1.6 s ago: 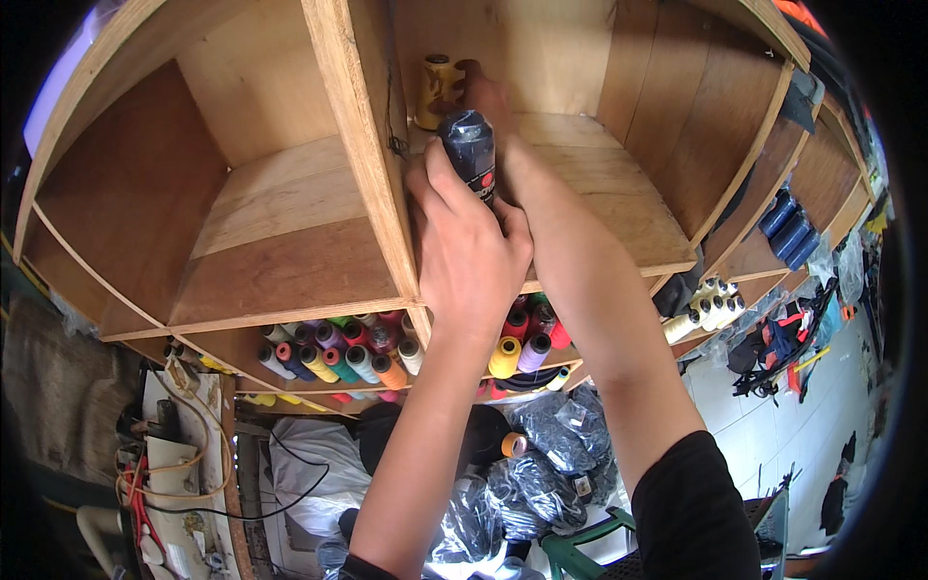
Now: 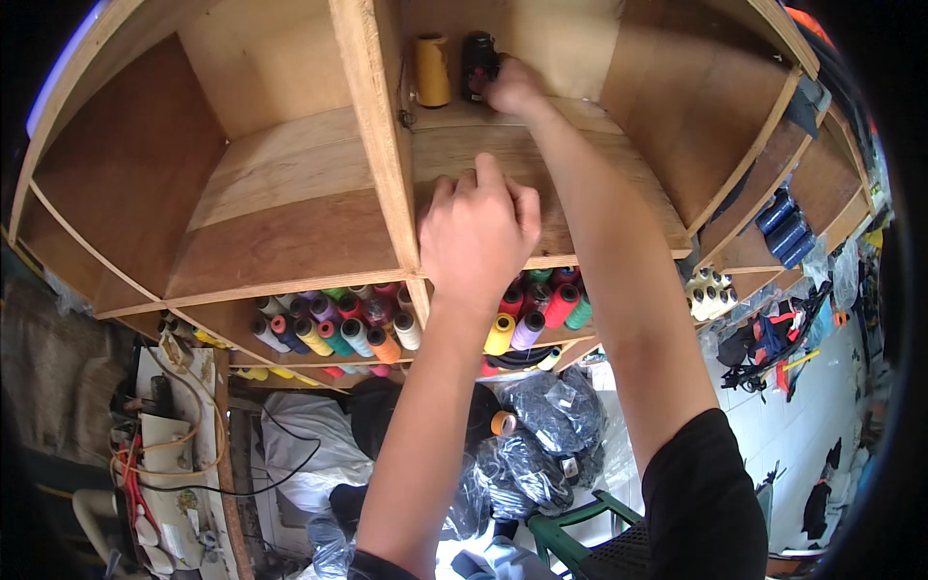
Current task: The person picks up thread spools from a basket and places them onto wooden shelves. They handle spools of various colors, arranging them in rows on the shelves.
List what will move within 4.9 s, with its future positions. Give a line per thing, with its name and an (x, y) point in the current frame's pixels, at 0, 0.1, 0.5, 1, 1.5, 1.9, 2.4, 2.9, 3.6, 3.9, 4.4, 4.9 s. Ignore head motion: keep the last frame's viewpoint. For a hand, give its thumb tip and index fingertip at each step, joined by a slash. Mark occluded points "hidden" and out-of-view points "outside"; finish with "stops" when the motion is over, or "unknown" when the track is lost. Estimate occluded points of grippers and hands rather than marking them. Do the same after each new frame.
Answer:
dark gray thread spool: hidden hidden hidden hidden hidden (678, 535) (678, 535) (678, 535) (681, 534) (719, 561) outside outside
left hand: (505, 185)/(489, 191) (505, 187)/(489, 193) (512, 184)/(489, 184) (461, 531)/(452, 525) outside outside outside (669, 552)/(689, 533) (668, 545)/(687, 514) (711, 574)/(721, 544) outside outside
right hand: (467, 89)/(489, 73) (462, 91)/(486, 73) (483, 115)/(498, 90) outside unknown

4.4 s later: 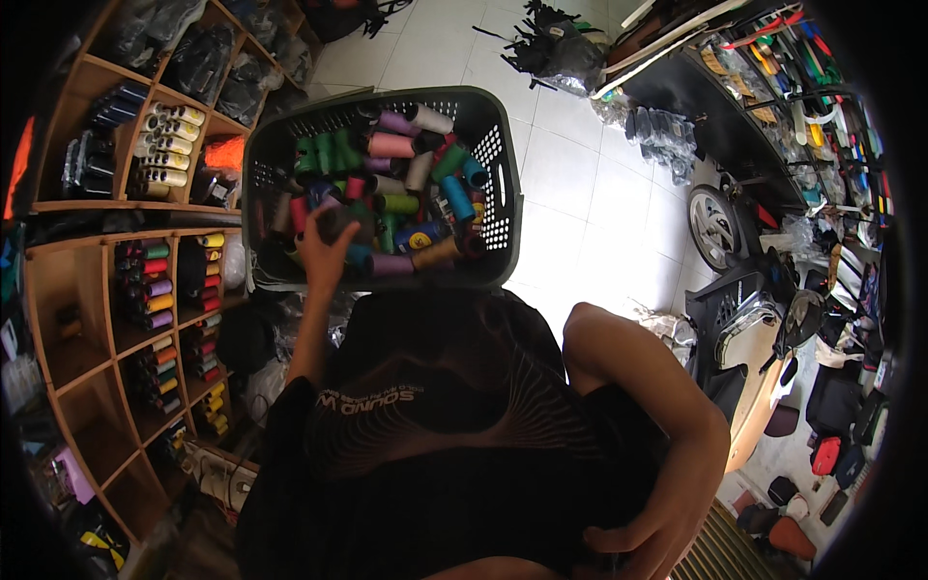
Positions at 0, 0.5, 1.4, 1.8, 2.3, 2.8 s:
dark gray thread spool: (334, 223) (354, 251) (358, 251) stops
left hand: (353, 227)/(327, 211) (368, 248)/(342, 233) (372, 249)/(348, 233) stops
right hand: outside (605, 567)/outside (465, 196)/(467, 176) (467, 196)/(473, 184) (434, 162)/(445, 166) (435, 178)/(434, 156)

